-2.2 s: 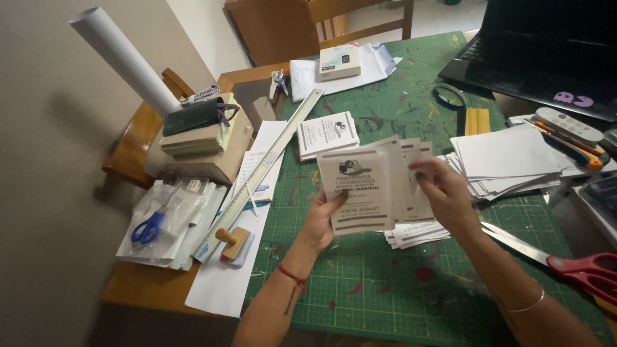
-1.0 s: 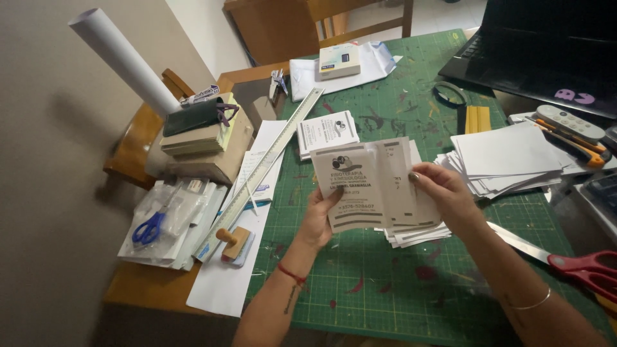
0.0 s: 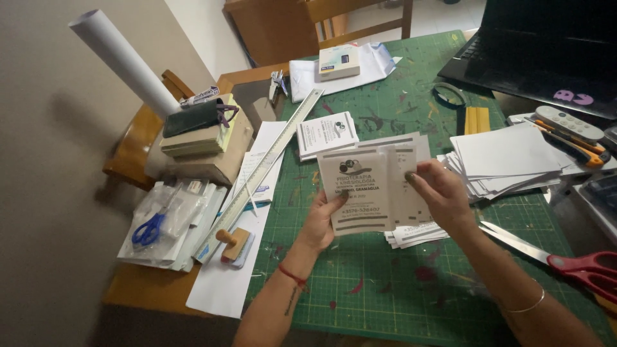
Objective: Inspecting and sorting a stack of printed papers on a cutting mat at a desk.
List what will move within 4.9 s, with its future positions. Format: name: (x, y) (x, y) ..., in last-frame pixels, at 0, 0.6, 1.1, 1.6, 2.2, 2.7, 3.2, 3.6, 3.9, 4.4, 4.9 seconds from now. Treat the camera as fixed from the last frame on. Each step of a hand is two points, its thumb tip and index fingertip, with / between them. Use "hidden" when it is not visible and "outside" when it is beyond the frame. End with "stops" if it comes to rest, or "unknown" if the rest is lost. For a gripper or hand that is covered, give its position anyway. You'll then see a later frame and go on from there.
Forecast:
stack of printed flyers: (368, 187) (365, 186) (365, 183) (365, 184) (364, 186) (365, 186) (365, 187) (367, 192) (364, 195) (363, 197) (369, 165)
left hand: (347, 195)/(347, 178) (343, 193)/(342, 176) (342, 190)/(343, 174) (343, 193)/(344, 176) (339, 187)/(343, 173) (343, 193)/(345, 178) (345, 193)/(345, 177) (348, 190)/(351, 173) (350, 192)/(350, 174) (314, 179)/(317, 149) (331, 206)/(314, 165)
right hand: (412, 177)/(403, 172) (420, 173)/(417, 171) (426, 169)/(426, 151) (415, 175)/(408, 169) (423, 171)/(416, 163) (409, 178)/(402, 174) (411, 180)/(416, 151) (402, 192)/(392, 181) (385, 208)/(375, 198) (394, 195)/(377, 184) (334, 193)/(329, 179)

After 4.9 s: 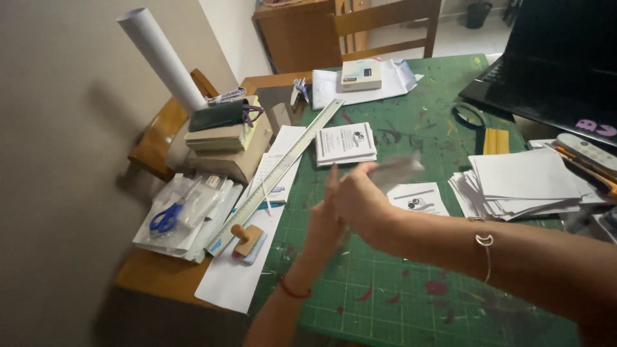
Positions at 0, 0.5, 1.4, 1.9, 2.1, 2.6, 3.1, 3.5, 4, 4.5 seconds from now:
stack of printed flyers: (390, 173) (353, 187) (351, 195) (367, 190) (368, 186) (368, 188) (381, 199) (386, 204) (359, 188) (372, 197)
printed flyer: hidden hidden hidden hidden hidden hidden hidden (423, 201) (419, 201) (425, 215)
left hand: (348, 210)/(336, 168) (351, 202)/(345, 187) (349, 210)/(332, 186) (364, 200)/(360, 191) (362, 192)/(358, 186) (361, 191)/(360, 185) (374, 201)/(369, 200) (379, 205)/(377, 202) (352, 187)/(350, 188) (364, 197)/(364, 196)
right hand: (353, 198)/(349, 184) (375, 197)/(385, 154) (358, 208)/(369, 177) (378, 191)/(382, 169) (415, 199)/(419, 172) (480, 307)/(462, 299) (423, 191)/(400, 197) (420, 193)/(412, 203) (438, 196)/(436, 207) (426, 208)/(440, 200)

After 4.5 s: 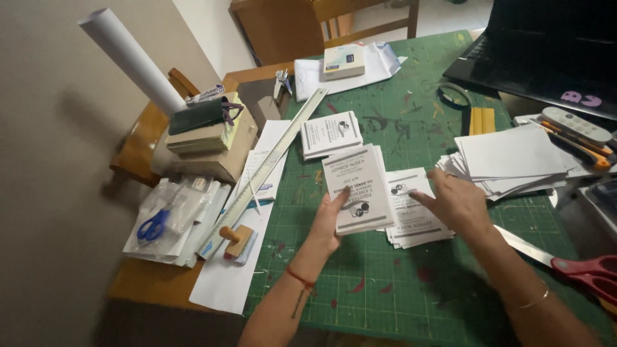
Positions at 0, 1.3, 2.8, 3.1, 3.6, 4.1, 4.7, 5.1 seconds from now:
stack of printed flyers: (358, 189) (350, 185) (371, 195) (371, 196) (361, 188) (344, 177) (363, 190) (369, 194)
printed flyer: hidden (413, 197) (432, 216) (432, 216) hidden hidden hidden hidden
printed flyer: hidden hidden (409, 187) (414, 189) (409, 180) (413, 192) (426, 212) (426, 212)
left hand: (349, 189)/(350, 188) (344, 185)/(340, 184) (366, 194)/(361, 192) (366, 195)/(363, 192) (356, 191)/(349, 191) (337, 181)/(336, 180) (356, 190)/(352, 191) (363, 194)/(360, 192)
right hand: (413, 195)/(427, 185) (427, 188)/(432, 189) (418, 177)/(407, 190) (418, 182)/(415, 192) (427, 175)/(422, 185) (431, 188)/(432, 193) (417, 179)/(407, 181) (415, 185)/(408, 194)

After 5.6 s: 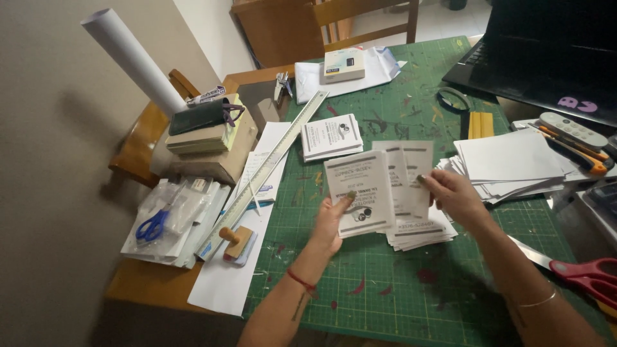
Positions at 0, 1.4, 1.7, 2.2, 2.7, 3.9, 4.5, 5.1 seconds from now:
printed flyer: hidden (407, 188) (411, 194) (418, 222) hidden hidden hidden hidden
printed flyer: hidden hidden hidden (407, 186) (412, 205) (419, 205) hidden hidden
printed flyer: hidden hidden hidden hidden hidden hidden (407, 190) (413, 203)
left hand: (357, 193)/(353, 191) (353, 193)/(352, 190) (345, 187)/(348, 185) (348, 192)/(346, 187) (343, 190)/(346, 187) (359, 195)/(357, 192) (358, 195)/(357, 191) (341, 187)/(342, 182)
right hand: (424, 179)/(418, 190) (423, 186)/(421, 195) (428, 189)/(432, 197) (430, 191)/(429, 198) (428, 201)/(437, 205) (423, 186)/(416, 199) (414, 183)/(407, 192) (426, 195)/(432, 196)

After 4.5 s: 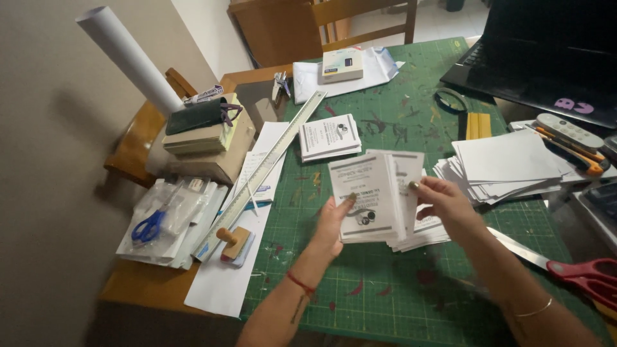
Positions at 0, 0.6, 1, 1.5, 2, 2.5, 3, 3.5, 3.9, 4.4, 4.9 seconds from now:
stack of printed flyers: (364, 197) (353, 189) (369, 197) (352, 190) (357, 193) (371, 199) (350, 188) (349, 189) (370, 198) (366, 198) (349, 190)
printed flyer: (406, 190) (411, 203) (421, 214) hidden hidden hidden hidden hidden hidden hidden hidden
printed flyer: hidden hidden hidden (401, 185) (416, 206) (428, 216) hidden hidden hidden hidden hidden
printed flyer: hidden hidden hidden hidden hidden (409, 198) (404, 183) (412, 206) (422, 212) hidden hidden
left hand: (356, 195)/(355, 190) (340, 187)/(341, 182) (356, 194)/(358, 187) (341, 190)/(343, 185) (345, 191)/(347, 186) (359, 196)/(361, 191) (341, 188)/(344, 183) (335, 186)/(337, 186) (358, 195)/(357, 193) (356, 193)/(357, 190) (340, 190)/(341, 185)
right hand: (413, 183)/(406, 192) (424, 195)/(430, 196) (408, 187)/(394, 198) (422, 184)/(417, 193) (422, 194)/(434, 202) (404, 191)/(395, 198) (426, 179)/(417, 184) (427, 196)/(438, 203) (411, 185)/(393, 198) (412, 186)/(399, 195) (422, 185)/(424, 200)

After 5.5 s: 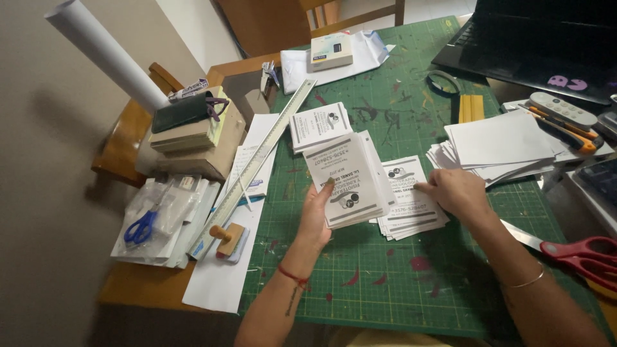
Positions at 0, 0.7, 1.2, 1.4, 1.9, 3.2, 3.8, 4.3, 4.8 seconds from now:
stack of printed flyers: (346, 180) (356, 187) (340, 178) (346, 180) (355, 186) (350, 184) (364, 191) (345, 181) (350, 185)
printed flyer: (409, 195) (422, 206) hidden hidden hidden hidden hidden hidden hidden
printed flyer: hidden (402, 182) (404, 175) (411, 194) (417, 201) hidden hidden hidden hidden
printed flyer: hidden hidden hidden hidden hidden (407, 192) (423, 207) hidden hidden
printed flyer: hidden hidden hidden hidden hidden hidden (402, 182) (402, 180) (408, 196)
left hand: (333, 180)/(334, 174) (344, 185)/(347, 179) (329, 179)/(331, 176) (333, 180)/(335, 175) (343, 184)/(345, 179) (332, 178)/(339, 173) (348, 187)/(352, 181) (328, 179)/(331, 174) (332, 181)/(334, 175)
right hand: (419, 184)/(432, 192) (402, 178)/(401, 190) (423, 169)/(421, 180) (421, 182)/(426, 190) (406, 174)/(401, 179) (416, 182)/(430, 184) (397, 176)/(399, 188) (418, 175)/(420, 185) (419, 184)/(425, 196)

